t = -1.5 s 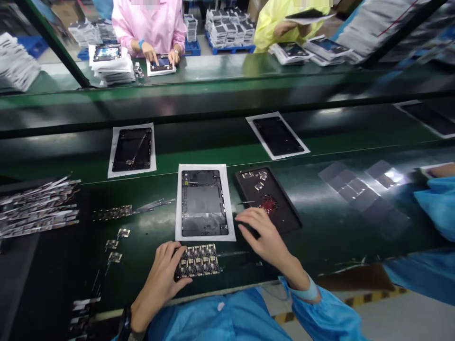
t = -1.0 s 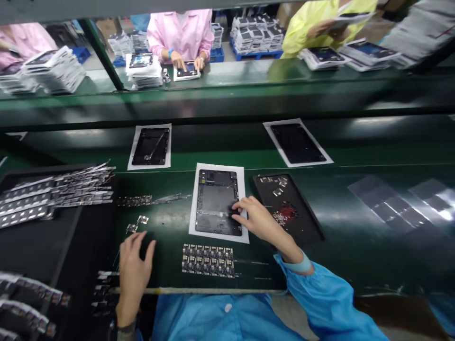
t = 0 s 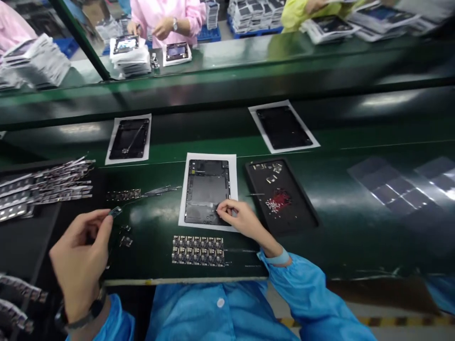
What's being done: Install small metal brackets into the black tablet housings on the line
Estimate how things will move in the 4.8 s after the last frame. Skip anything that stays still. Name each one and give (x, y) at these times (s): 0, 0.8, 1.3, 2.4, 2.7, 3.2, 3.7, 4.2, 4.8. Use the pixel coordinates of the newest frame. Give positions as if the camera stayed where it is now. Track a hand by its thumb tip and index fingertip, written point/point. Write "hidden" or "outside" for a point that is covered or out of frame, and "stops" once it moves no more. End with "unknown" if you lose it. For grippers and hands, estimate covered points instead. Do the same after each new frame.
small circuit board with flex cable: (115, 212) (211, 210) (214, 212) (214, 214) stops
left hand: (110, 216)/(107, 210) (215, 210)/(209, 211) (217, 213)/(213, 210) (217, 214)/(213, 212) (216, 214)/(212, 212) (215, 213)/(212, 212) (218, 215)/(215, 214) stops

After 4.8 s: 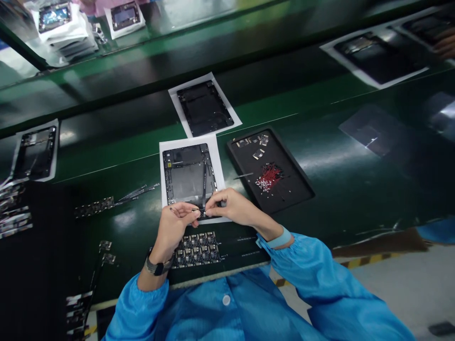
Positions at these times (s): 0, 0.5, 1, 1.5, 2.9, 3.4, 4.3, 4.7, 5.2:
black tablet housing on white sheet: (191, 179) (191, 179) (191, 179) (195, 184) (121, 121) (93, 143) stops
black tablet housing on white sheet: (205, 107) (205, 107) (205, 107) (179, 112) (188, 196) (189, 191) stops
small circuit board with flex cable: (201, 211) (202, 212) (90, 158) stops
small circuit board with flex cable: (105, 245) (105, 245) (105, 245) (105, 245) (105, 245) (105, 245) (90, 222) (168, 212) (139, 197)
left hand: (203, 212)/(199, 210) (203, 212)/(199, 210) (175, 185)/(176, 180) (164, 148)/(162, 151) (90, 107)/(91, 106) (98, 264)/(92, 255) (89, 223)/(84, 219) (167, 215)/(165, 204) (144, 198)/(138, 186)
right hand: (204, 213)/(204, 214) (204, 214)/(204, 214) (226, 155)/(219, 157) (204, 116)/(212, 114) (218, 207)/(221, 203) (201, 212)/(203, 210) (210, 210)/(207, 213) (210, 210)/(210, 214) (210, 211)/(211, 216)

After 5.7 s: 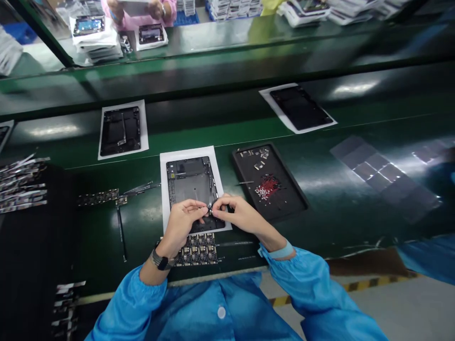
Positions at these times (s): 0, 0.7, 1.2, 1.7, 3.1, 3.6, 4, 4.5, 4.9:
black tablet housing on white sheet: (193, 190) (193, 190) (193, 190) (193, 190) (193, 196) (184, 137) (173, 125) (151, 127) (151, 127)
black tablet housing on white sheet: (298, 107) (298, 107) (298, 107) (298, 107) (298, 107) (298, 107) (298, 107) (287, 83) (277, 90)
small circuit board with flex cable: (210, 208) (211, 210) (211, 212) (209, 207) (144, 135) stops
left hand: (210, 209)/(207, 207) (212, 211)/(209, 209) (213, 212)/(210, 211) (209, 206)/(205, 205) (178, 160)/(178, 157) (177, 101)/(175, 101) (184, 95)/(180, 91) (258, 137)/(256, 130) (262, 138)/(261, 131)
right hand: (212, 212)/(212, 215) (214, 213)/(214, 216) (214, 214)/(214, 217) (213, 209)/(209, 210) (222, 202)/(217, 202) (225, 198)/(222, 203) (226, 198)/(224, 204) stops

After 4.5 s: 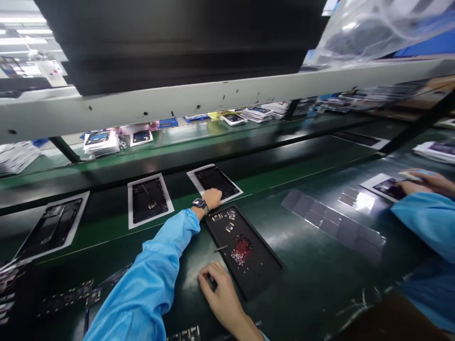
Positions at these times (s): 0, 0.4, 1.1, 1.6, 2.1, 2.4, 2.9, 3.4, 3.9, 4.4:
black tablet housing on white sheet: (215, 183) (213, 184) (182, 241) (170, 273) (177, 270) (175, 267) (175, 262) stops
small circuit board with flex cable: (93, 296) (93, 296) (93, 296) (93, 296) (91, 293) (71, 301) (82, 301) (162, 284) (170, 283) (181, 284)
left hand: (223, 203)/(221, 197) (226, 204)/(225, 198) (180, 272)/(180, 276) (130, 313)/(135, 317) (92, 296)/(82, 301) (69, 308)/(67, 300) (84, 305)/(84, 279) (167, 283)/(166, 279) (170, 281)/(168, 276) (176, 286)/(177, 281)
right hand: (201, 273)/(200, 284) (202, 274)/(201, 284) (227, 261)/(223, 263) (185, 296)/(184, 289) (199, 273)/(201, 256) (194, 273)/(194, 254) (190, 285)/(189, 282) (190, 275)/(189, 279) (188, 272)/(187, 277) (185, 286)/(185, 292)

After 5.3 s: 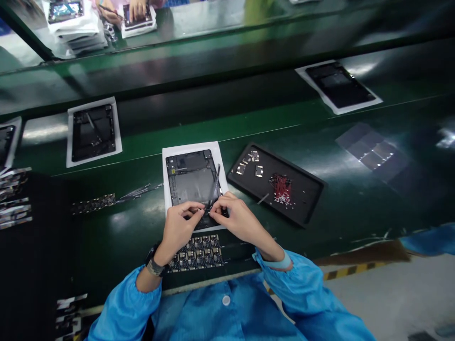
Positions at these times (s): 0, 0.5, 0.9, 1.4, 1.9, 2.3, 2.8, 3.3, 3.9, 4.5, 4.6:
black tablet housing on white sheet: (194, 186) (194, 186) (194, 186) (194, 186) (194, 186) (194, 186) (195, 189) (181, 138) (164, 119) stops
panel of small circuit boards: (193, 254) (193, 254) (193, 254) (193, 254) (193, 254) (193, 254) (193, 254) (193, 254) (193, 254) (182, 244) (172, 236)
small circuit board with flex cable: (207, 209) (205, 207) (206, 206) (204, 204) (203, 204) (203, 204) (169, 130) stops
black tray of small parts: (276, 184) (276, 184) (276, 184) (276, 184) (276, 184) (276, 184) (276, 184) (280, 185) (267, 185) (253, 177) (253, 177)
left hand: (203, 210)/(205, 207) (203, 207)/(202, 204) (203, 208)/(204, 206) (204, 207)/(202, 203) (205, 207)/(201, 202) (203, 211)/(202, 207) (179, 153)/(178, 151) (172, 96)/(170, 94) (168, 92)/(165, 91) (185, 263)/(187, 244) (170, 258)/(179, 243)
right hand: (212, 212)/(214, 218) (212, 207)/(207, 208) (211, 211)/(205, 211) (211, 208)/(208, 212) (213, 208)/(207, 211) (219, 206)/(211, 202) (226, 194)/(224, 181) (263, 195)/(260, 186) (288, 203)/(297, 189) (200, 271)/(184, 260) (192, 259)/(174, 255)

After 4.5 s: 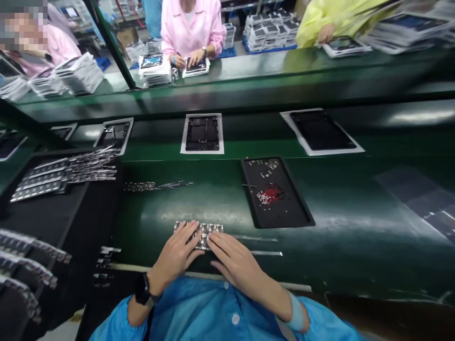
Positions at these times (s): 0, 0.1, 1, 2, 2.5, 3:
panel of small circuit boards: (199, 235) (191, 227) (170, 217) (136, 236) (180, 240) (199, 236)
left hand: (200, 248)/(206, 232) (190, 240)/(199, 229) (158, 228)/(168, 221) (123, 226)/(124, 222) (186, 233)/(188, 233) (190, 231)/(191, 236)
right hand: (214, 257)/(202, 242) (208, 246)/(193, 238) (185, 219)/(174, 221) (185, 259)/(175, 243) (189, 223)/(185, 216) (206, 229)/(209, 233)

